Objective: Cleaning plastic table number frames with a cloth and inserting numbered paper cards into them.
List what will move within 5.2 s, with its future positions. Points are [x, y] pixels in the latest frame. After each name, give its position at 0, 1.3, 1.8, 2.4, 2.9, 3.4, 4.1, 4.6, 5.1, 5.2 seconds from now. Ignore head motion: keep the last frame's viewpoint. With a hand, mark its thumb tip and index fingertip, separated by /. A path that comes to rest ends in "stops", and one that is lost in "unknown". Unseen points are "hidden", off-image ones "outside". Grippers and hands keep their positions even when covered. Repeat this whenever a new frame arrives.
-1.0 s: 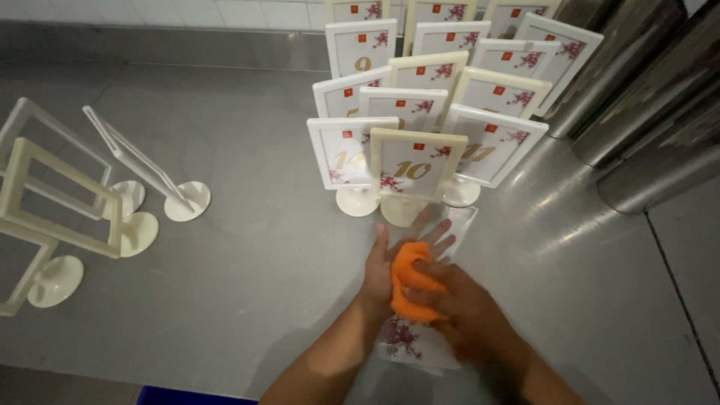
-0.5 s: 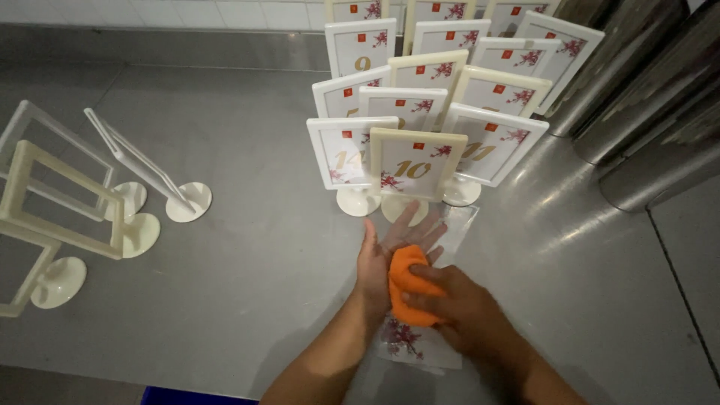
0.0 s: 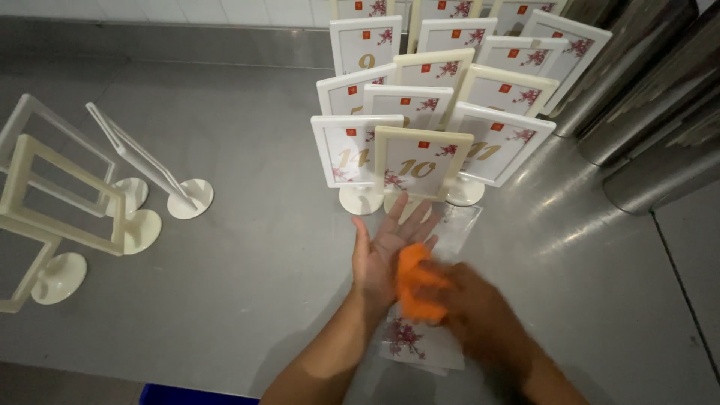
orange cloth: [419, 282] [515, 263] [529, 284] stops
cream plastic frame stand: [419, 168] [419, 168] [419, 168] [419, 168] [420, 185] [427, 217] [419, 219] [408, 222] [418, 237] [420, 238]
number 10 paper card: [419, 168] [419, 168] [419, 168] [419, 168] [417, 187] [426, 215] [436, 192] [426, 194] [441, 213] [443, 216]
clear plastic sheet: [399, 242] [425, 240] hidden hidden hidden hidden hidden hidden hidden hidden
left hand: [352, 217]/[407, 195] [416, 238]/[428, 228] [445, 261]/[442, 231] [391, 205]/[365, 175] [380, 188]/[372, 182] [389, 212]/[381, 206] [392, 214]/[380, 213] [379, 213]/[369, 213] [391, 229]/[379, 224] [395, 229]/[383, 223]
right hand: [442, 310]/[416, 284] [466, 267]/[479, 226] [505, 247]/[523, 208] [475, 203]/[480, 180] [440, 199]/[455, 194] [440, 230]/[438, 218] [515, 235]/[533, 199] [574, 212]/[586, 200] [590, 201]/[609, 198] [579, 203]/[599, 198]

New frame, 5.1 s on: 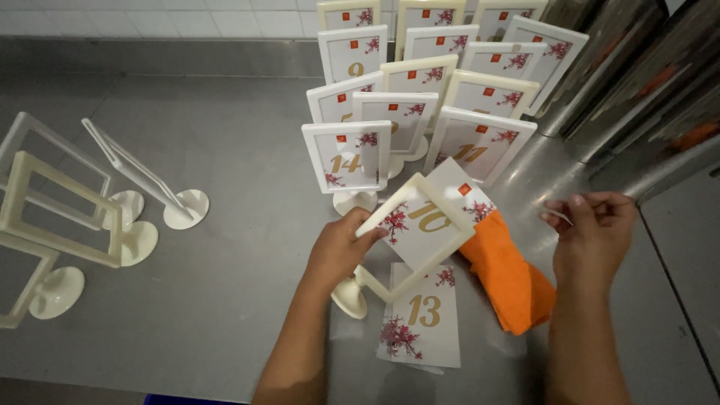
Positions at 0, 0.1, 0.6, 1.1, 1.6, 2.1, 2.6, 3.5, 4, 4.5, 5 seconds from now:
cream plastic frame stand: [411, 240] [413, 241] [417, 246] [420, 252] [420, 250] [420, 250] stops
number 10 paper card: [432, 216] [434, 218] [440, 227] [446, 235] [458, 226] [455, 227] [447, 226] [447, 223] [443, 225] [446, 224] [434, 228]
left hand: [385, 233]/[373, 229] [388, 233]/[377, 228] [392, 237]/[379, 233] [393, 244]/[382, 237] [394, 245]/[380, 236] [393, 244]/[378, 235] [390, 240]/[375, 233] [391, 240]/[378, 235] [385, 238]/[378, 235] stops
right hand: [576, 199]/[594, 196] [565, 202]/[584, 196] [547, 201]/[559, 190] [526, 209]/[532, 197] [526, 211]/[535, 188] [516, 215]/[520, 197] [509, 217]/[507, 200] [512, 213]/[513, 197] [511, 215]/[511, 201] [515, 213]/[515, 199] [500, 218]/[498, 201]

